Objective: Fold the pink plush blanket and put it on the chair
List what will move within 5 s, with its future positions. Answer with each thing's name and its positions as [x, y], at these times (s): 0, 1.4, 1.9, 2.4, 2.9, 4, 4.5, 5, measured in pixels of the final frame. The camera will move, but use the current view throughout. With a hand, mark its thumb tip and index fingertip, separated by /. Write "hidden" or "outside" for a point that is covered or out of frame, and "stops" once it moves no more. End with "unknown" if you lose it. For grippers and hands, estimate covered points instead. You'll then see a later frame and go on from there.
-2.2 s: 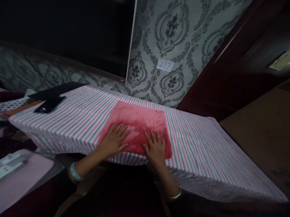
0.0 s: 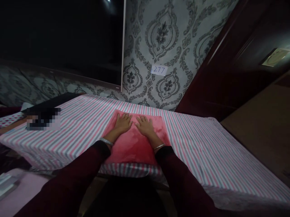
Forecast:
left hand: [131, 122]/[132, 116] [135, 139]/[133, 129] [115, 139]/[115, 129] [107, 164]/[107, 139] [101, 155]/[106, 136] [116, 108]/[114, 106] [129, 127]/[129, 118] [105, 134]/[104, 129]
right hand: [137, 123]/[137, 118] [149, 137]/[148, 129] [147, 141]/[147, 132] [163, 165]/[164, 147] [172, 161]/[167, 144] [167, 114]/[167, 112] [149, 130]/[152, 123] [163, 142]/[164, 135]

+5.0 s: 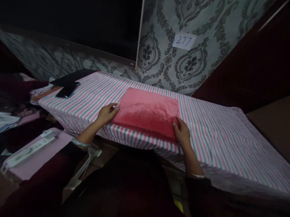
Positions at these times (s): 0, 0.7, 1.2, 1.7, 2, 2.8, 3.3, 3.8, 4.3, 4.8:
left hand: [118, 108]/[117, 104] [118, 113]/[114, 116] [120, 113]/[114, 115] [121, 111]/[115, 111] [116, 110]/[113, 109] [140, 112]/[138, 102] [140, 112]/[138, 102] [158, 111]/[160, 107] [152, 101]/[154, 96] [152, 101]/[154, 95]
right hand: [173, 122]/[175, 117] [178, 130]/[179, 126] [177, 130]/[176, 127] [176, 128]/[178, 126] [178, 131]/[180, 127] [156, 116]/[160, 108] [155, 116]/[157, 108] [152, 118]/[155, 111] [152, 120]/[154, 112] [157, 96]/[159, 93]

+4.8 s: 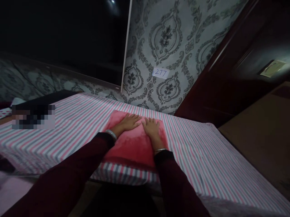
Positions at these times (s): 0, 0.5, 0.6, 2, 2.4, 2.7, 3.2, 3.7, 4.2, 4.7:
left hand: [140, 124]/[141, 117] [124, 114]/[122, 113] [123, 113]/[121, 112] [103, 142]/[98, 132] unknown
right hand: [143, 119]/[145, 116] [144, 123]/[146, 119] [144, 123]/[146, 119] [164, 159]/[168, 148] [165, 154]/[168, 146] [165, 155]/[170, 143] [162, 164]/[167, 150] [161, 167]/[163, 153] [162, 167]/[163, 152] [168, 160]/[168, 148]

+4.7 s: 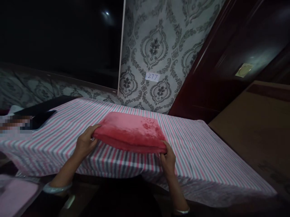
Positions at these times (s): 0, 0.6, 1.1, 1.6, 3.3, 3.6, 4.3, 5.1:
pink plush blanket: [131, 130] [130, 133] [130, 133] [129, 133] [133, 131] [136, 136] stops
left hand: [97, 137]/[100, 127] [94, 149]/[97, 137] [100, 135]/[96, 133] [100, 137]/[97, 132] [110, 121]/[108, 114] [114, 123]/[110, 119] [131, 133]/[130, 123] [131, 132]/[130, 123]
right hand: [161, 152]/[161, 142] [157, 156]/[158, 146] [157, 156]/[158, 146] [156, 156]/[157, 145] [160, 130]/[163, 122] [162, 136]/[164, 130] [144, 134]/[146, 126] [144, 133]/[147, 125]

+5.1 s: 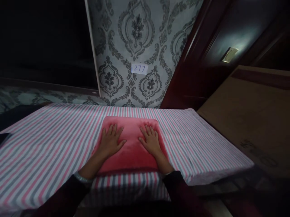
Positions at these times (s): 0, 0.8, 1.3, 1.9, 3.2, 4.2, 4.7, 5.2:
left hand: [124, 140]/[122, 128] [144, 134]/[146, 126] [145, 126]/[146, 119] [151, 126]/[153, 122] [124, 123]/[125, 118] [117, 133]/[119, 125] unknown
right hand: [140, 138]/[141, 128] [133, 159]/[131, 146] [135, 158]/[132, 146] [141, 159]/[139, 145] [118, 169]/[114, 154] [101, 184]/[97, 165] [161, 149]/[162, 140] [172, 135]/[173, 125]

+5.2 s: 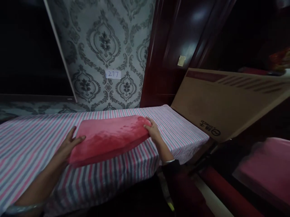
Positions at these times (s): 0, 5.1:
pink plush blanket: [111, 137] outside
left hand: [89, 135]/[76, 129] outside

